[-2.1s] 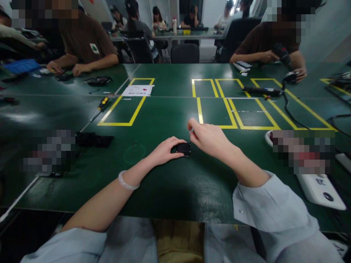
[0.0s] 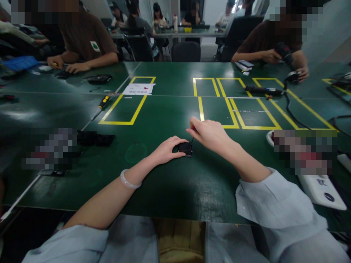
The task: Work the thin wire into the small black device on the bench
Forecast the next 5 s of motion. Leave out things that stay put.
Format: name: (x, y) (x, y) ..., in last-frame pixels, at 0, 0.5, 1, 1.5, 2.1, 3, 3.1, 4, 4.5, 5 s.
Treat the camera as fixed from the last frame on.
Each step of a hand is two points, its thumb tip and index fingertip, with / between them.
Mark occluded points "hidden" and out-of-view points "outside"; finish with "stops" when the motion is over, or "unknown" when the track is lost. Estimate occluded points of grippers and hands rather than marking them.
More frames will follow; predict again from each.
right hand: (189, 130)/(192, 127) (191, 129)/(190, 127) (188, 128)/(192, 127) (192, 129)/(194, 128) (192, 128)/(194, 127) (194, 127)/(193, 126) (194, 128)/(193, 127) (191, 127)/(195, 129) (196, 128)/(192, 128) (192, 127)/(195, 128)

